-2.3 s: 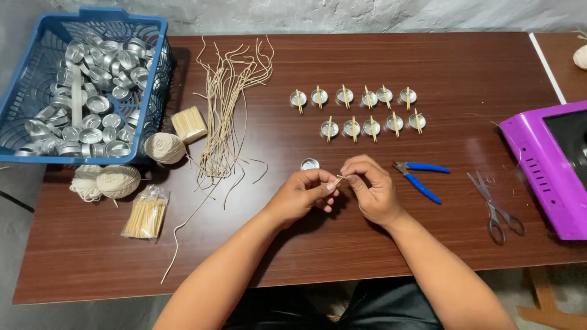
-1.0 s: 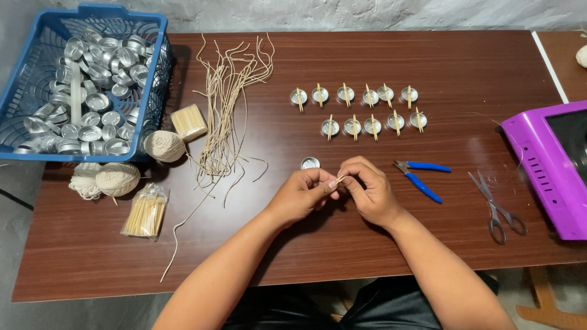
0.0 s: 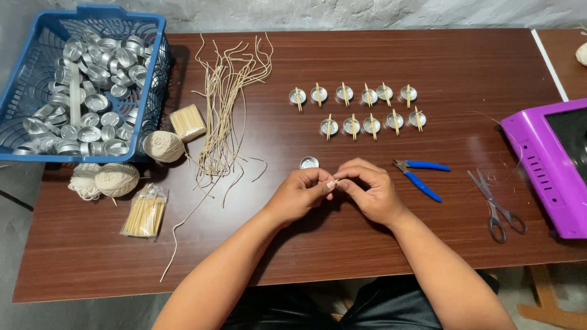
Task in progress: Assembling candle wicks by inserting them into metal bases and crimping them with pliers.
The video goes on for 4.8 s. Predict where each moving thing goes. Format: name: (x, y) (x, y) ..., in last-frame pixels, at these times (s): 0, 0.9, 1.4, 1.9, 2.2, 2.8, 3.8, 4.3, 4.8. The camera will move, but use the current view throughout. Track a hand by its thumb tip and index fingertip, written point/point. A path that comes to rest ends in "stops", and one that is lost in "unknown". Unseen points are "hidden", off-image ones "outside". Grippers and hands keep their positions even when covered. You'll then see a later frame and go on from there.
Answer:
left hand: (334, 182)/(335, 186) (332, 180)/(336, 189) (332, 179)/(335, 188) (333, 180)/(335, 189) (333, 179)/(334, 189) (333, 180)/(334, 190) (337, 182)/(339, 193) (334, 189)/(344, 199) (340, 195)/(347, 199)
right hand: (338, 179)/(334, 176) (343, 172)/(340, 174) (344, 174)/(342, 162) (340, 180)/(340, 162) (339, 180)/(339, 166) (337, 180)/(336, 172) (341, 178)/(338, 180) (342, 185)/(340, 188) (342, 185)/(340, 186)

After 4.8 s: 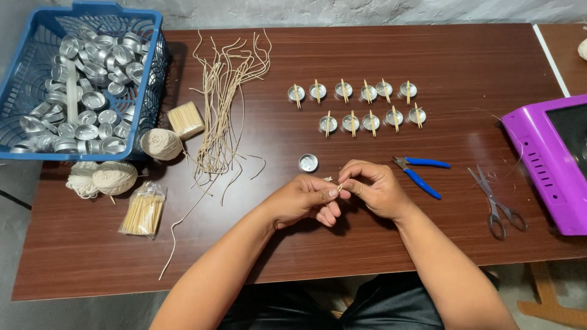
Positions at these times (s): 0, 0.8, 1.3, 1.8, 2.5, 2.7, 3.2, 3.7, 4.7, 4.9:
pair of wooden toothpicks with short wick: (338, 189) (339, 182) (341, 184) (343, 187) (342, 186) (342, 184) (340, 177) (338, 175) (349, 188) (352, 191)
thin copper wire: (495, 116) (495, 116) (495, 116) (495, 116) (495, 116) (495, 116) (495, 116) (471, 128) (421, 153) (414, 150)
left hand: (338, 193)/(346, 197) (337, 185)/(342, 194) (339, 185)/(346, 195) (341, 190)/(349, 197) (342, 187)/(346, 195) (340, 186)/(344, 194) (336, 182)/(341, 190) (334, 181)/(339, 191) (343, 192)/(349, 202) (346, 195)/(350, 206)
right hand: (340, 183)/(339, 183) (344, 173)/(342, 170) (343, 175)/(342, 182) (348, 174)/(348, 184) (344, 178)/(347, 186) (344, 177)/(347, 184) (378, 151)/(370, 145) (458, 108)/(451, 90) (388, 176)/(375, 175) (370, 183)/(359, 174)

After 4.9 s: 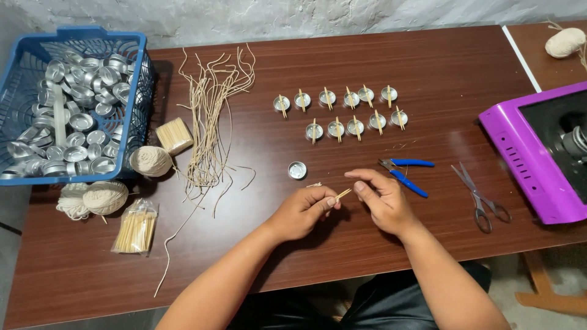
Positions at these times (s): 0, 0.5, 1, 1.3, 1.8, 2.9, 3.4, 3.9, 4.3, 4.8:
pair of wooden toothpicks with short wick: (341, 194) (344, 203) (346, 211) (344, 211) (345, 209) (343, 202) (340, 196) (341, 198) (345, 202) (339, 195)
thin copper wire: (396, 151) (399, 175) (398, 179) (394, 183) (394, 182) (397, 180) (389, 154) (392, 155) (388, 155) (380, 157)
left hand: (335, 199)/(340, 209) (338, 207)/(339, 218) (341, 212)/(340, 225) (341, 211)/(338, 222) (342, 209)/(341, 220) (340, 208)/(330, 215) (336, 203)/(324, 209) (338, 203)/(325, 210) (340, 208)/(326, 212) (335, 203)/(321, 207)
right hand: (358, 185)/(347, 177) (355, 196)/(341, 198) (350, 208)/(343, 209) (348, 206)/(342, 210) (348, 203)/(341, 208) (346, 202)/(345, 202) (344, 198)/(339, 199) (346, 197)/(336, 194) (348, 199)/(345, 198) (341, 201)/(339, 201)

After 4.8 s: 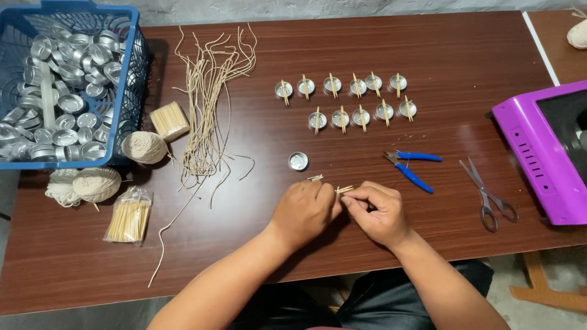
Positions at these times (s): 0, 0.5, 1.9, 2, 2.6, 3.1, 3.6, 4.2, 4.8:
thin copper wire: (389, 151) (386, 144) (381, 150) (381, 150) (376, 152) (375, 154) (377, 152) stops
left hand: (337, 198)/(323, 201) (329, 201)/(325, 202) (337, 193)/(340, 191) (337, 194)/(342, 190) (337, 191)/(342, 186) (337, 192)/(340, 189) (339, 193)/(340, 191) (338, 200)/(346, 193) (337, 198)/(346, 195)

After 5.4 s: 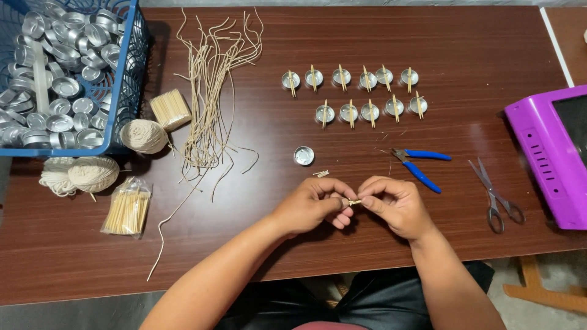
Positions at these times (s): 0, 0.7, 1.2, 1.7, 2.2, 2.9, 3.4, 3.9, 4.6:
thin copper wire: (390, 166) (394, 173) (401, 168) (402, 169) (399, 172) stops
right hand: (358, 197)/(356, 200) (371, 205)/(361, 205) (362, 193)/(362, 197) (360, 195)/(358, 199) (362, 203)/(363, 210) (363, 201)/(369, 217) (361, 204)/(367, 217) (360, 202)/(367, 215) (361, 199)/(367, 213)

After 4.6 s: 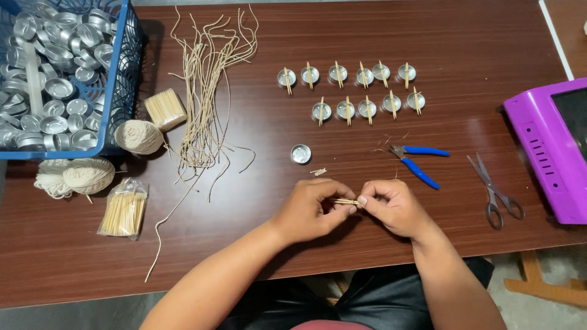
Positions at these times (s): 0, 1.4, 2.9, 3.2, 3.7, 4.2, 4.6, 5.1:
right hand: (357, 196)/(364, 210) (356, 195)/(363, 210) (355, 204)/(355, 204) (353, 204)/(353, 200) (355, 201)/(354, 197) stops

